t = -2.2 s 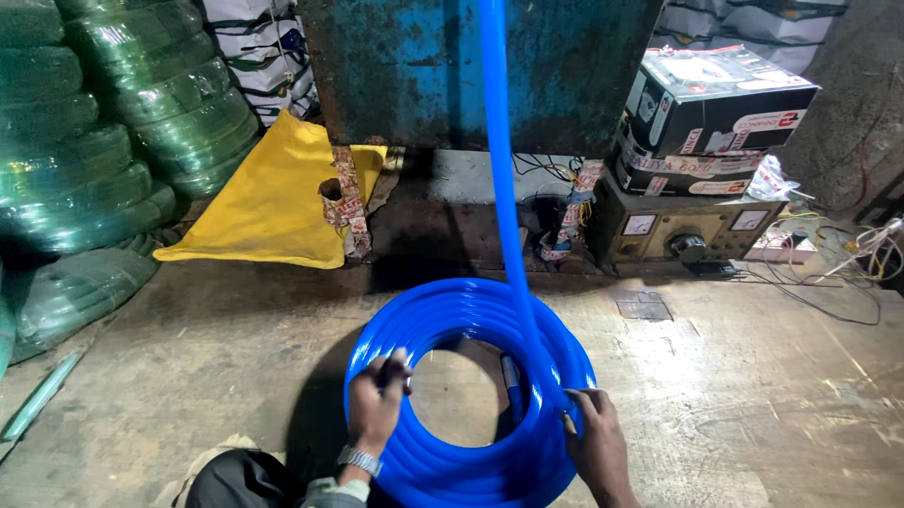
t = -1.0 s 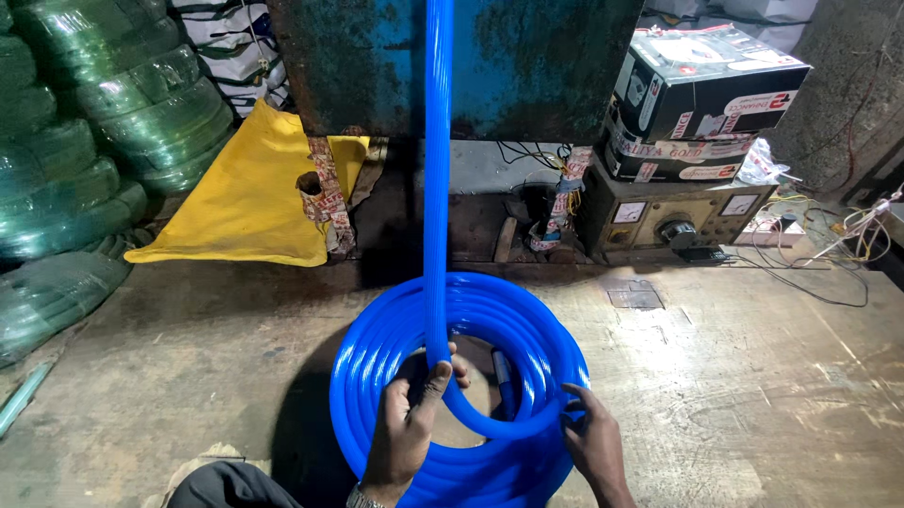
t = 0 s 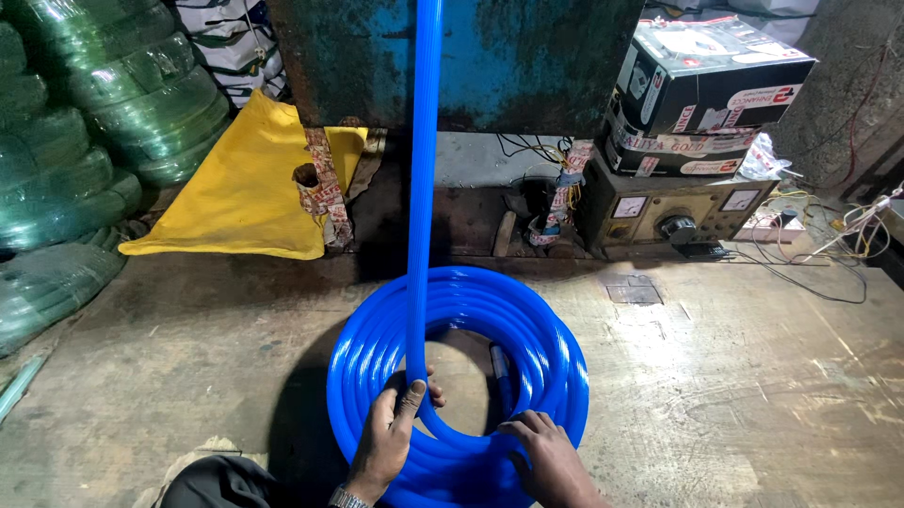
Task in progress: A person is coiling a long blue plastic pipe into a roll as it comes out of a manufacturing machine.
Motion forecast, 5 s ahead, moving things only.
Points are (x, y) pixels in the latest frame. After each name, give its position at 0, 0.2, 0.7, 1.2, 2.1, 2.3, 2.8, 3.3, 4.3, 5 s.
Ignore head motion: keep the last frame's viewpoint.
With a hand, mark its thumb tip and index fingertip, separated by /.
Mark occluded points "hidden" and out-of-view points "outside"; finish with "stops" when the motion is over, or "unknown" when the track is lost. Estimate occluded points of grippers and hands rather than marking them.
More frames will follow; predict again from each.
left hand: (419, 379)/(436, 369) (416, 383)/(434, 375) (407, 381)/(424, 367) (373, 368)/(379, 375) (390, 390)/(393, 386) (383, 390)/(390, 390) (373, 403)/(381, 399) (380, 415)/(385, 416) (350, 380)/(356, 373) (354, 380)/(345, 369)
right hand: (511, 455)/(496, 429) (513, 454)/(499, 428) (515, 448)/(498, 428) (524, 445)/(506, 427) (530, 464)/(507, 446) (500, 473)/(481, 451) (507, 468)/(490, 459) (522, 479)/(500, 476) (521, 493)/(499, 479) (479, 493)/(473, 474)

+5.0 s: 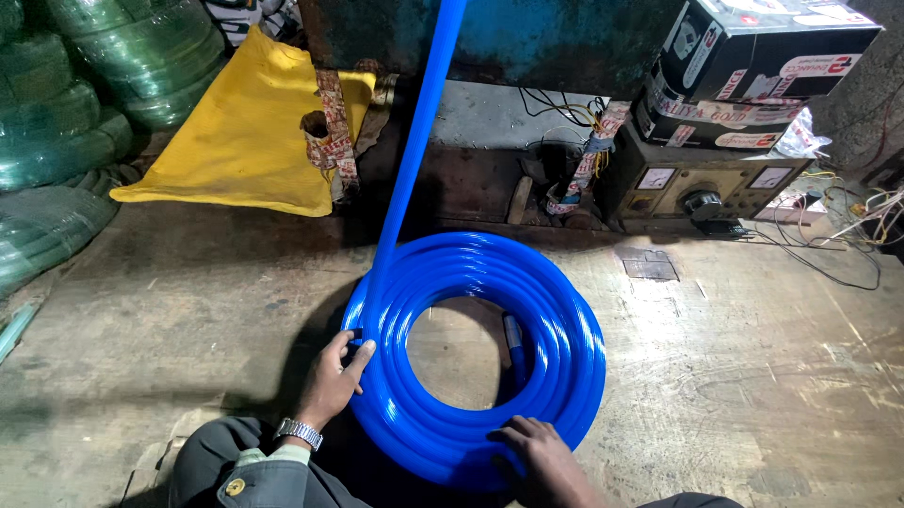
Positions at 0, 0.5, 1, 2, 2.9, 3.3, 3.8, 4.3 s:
left hand: (370, 343)/(358, 331) (371, 347)/(360, 334) (371, 343)/(358, 341) (371, 302)/(365, 291) (370, 305)/(366, 288) (373, 308)/(368, 292) (370, 310)/(368, 286) (374, 308)/(378, 282)
right hand: (493, 459)/(487, 440) (475, 469)/(468, 452) (523, 439)/(537, 443) (426, 452)/(428, 434) (385, 429)/(390, 402) (384, 431)/(387, 403) (387, 420)/(383, 404) (465, 185)/(473, 160)

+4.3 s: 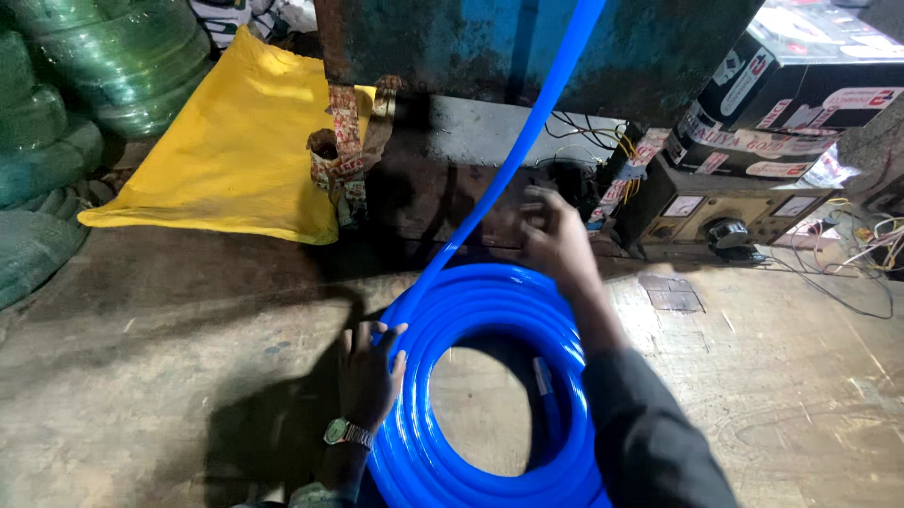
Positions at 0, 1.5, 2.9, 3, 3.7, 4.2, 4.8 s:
blue plastic pipe coil: (494, 298) (512, 296) (510, 293) (510, 293) (513, 296) (513, 298) (519, 303)
left hand: (400, 353)/(406, 325) (394, 349)/(408, 327) (395, 347)/(405, 323) (394, 347)/(404, 323) (377, 360)/(391, 335) (391, 415)/(393, 372) (368, 411)/(372, 372)
right hand: (513, 222)/(520, 192) (617, 244)/(622, 226) (604, 285)/(614, 276) (602, 292)/(606, 280) (608, 289)/(614, 280) (649, 285)/(662, 266) (637, 323)/(655, 312)

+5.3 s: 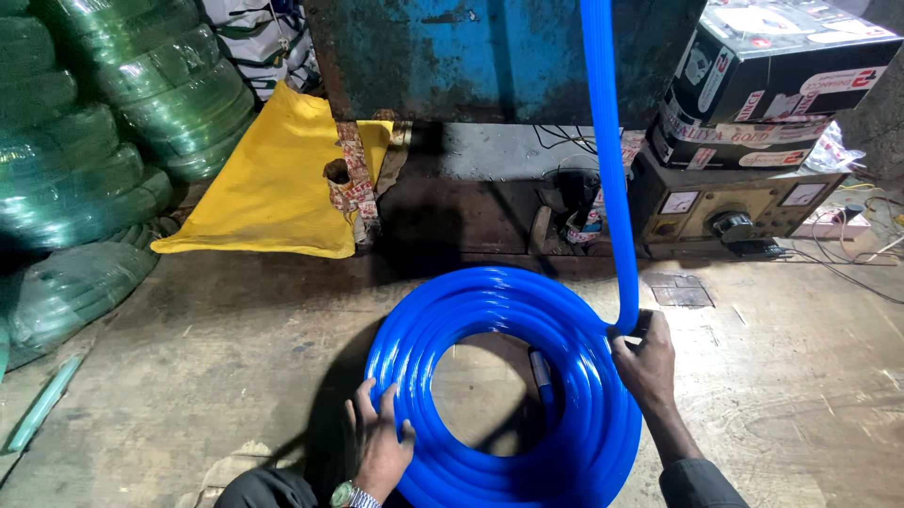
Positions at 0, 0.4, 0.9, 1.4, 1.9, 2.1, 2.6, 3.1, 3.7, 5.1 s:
blue plastic pipe coil: (499, 301) (499, 300) (501, 300) (502, 301) (502, 302) (503, 300) (525, 307) (512, 306) (505, 302) (502, 298)
left hand: (405, 425)/(393, 386) (402, 424)/(391, 386) (392, 424)/(391, 390) (414, 453)/(393, 403) (430, 425)/(413, 394) (492, 365)/(484, 337) (575, 286)/(573, 264) (490, 359)/(521, 362) (501, 392)/(501, 417) (476, 399)/(488, 429)
right hand: (609, 326)/(628, 319) (612, 337)/(631, 326) (629, 338)/(645, 310) (626, 380)/(640, 356) (621, 390)/(632, 369) (623, 395)/(629, 375) (620, 409)/(620, 383) (602, 406)/(617, 365) (601, 377)/(619, 371) (590, 391)/(607, 370)

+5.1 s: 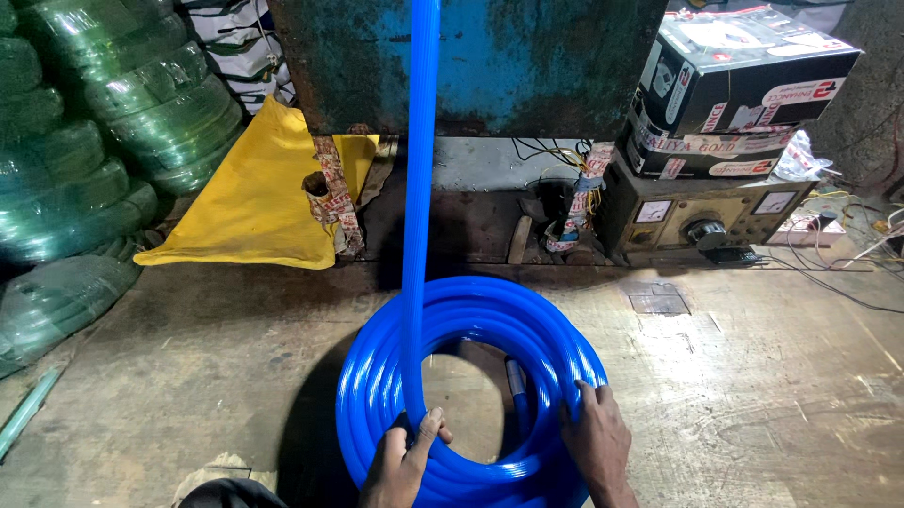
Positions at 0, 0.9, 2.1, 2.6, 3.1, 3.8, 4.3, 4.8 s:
left hand: (436, 411)/(449, 442) (422, 418)/(438, 435) (382, 385)/(382, 383) (372, 400)/(387, 411) (377, 404)/(394, 424) (367, 355)/(358, 336) (374, 366)/(370, 353) (373, 366)/(367, 351)
right hand: (561, 402)/(578, 381) (560, 413)/(570, 393) (520, 500)/(512, 478) (523, 506)/(510, 486) outside/(509, 488) outside/(468, 499) outside/(471, 498) (400, 488)/(411, 462)

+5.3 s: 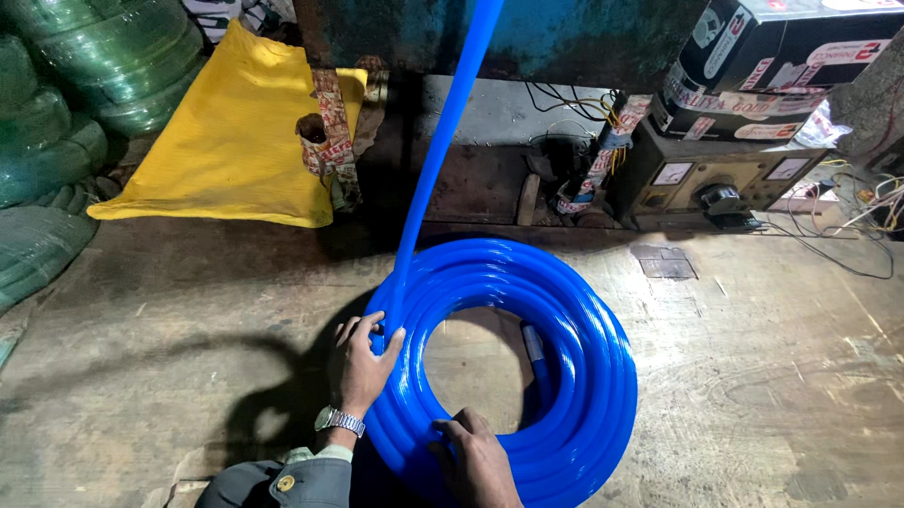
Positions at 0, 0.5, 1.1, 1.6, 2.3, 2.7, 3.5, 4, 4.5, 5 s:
left hand: (402, 331)/(383, 313) (398, 336)/(385, 320) (392, 339)/(384, 306) (392, 339)/(403, 310) (393, 337)/(400, 310) (391, 343)/(401, 307) (394, 349)/(402, 313) (391, 343)/(402, 314) (392, 353)/(401, 324) (396, 378)/(399, 337)
right hand: (431, 445)/(434, 424) (428, 459)/(429, 428) (450, 389)/(448, 377) (487, 82)/(536, 28) (503, 144)/(519, 140) (598, 166)/(606, 159) (590, 231)/(597, 220) (595, 246)/(604, 237) (580, 259)/(592, 254) (581, 268)/(591, 267)

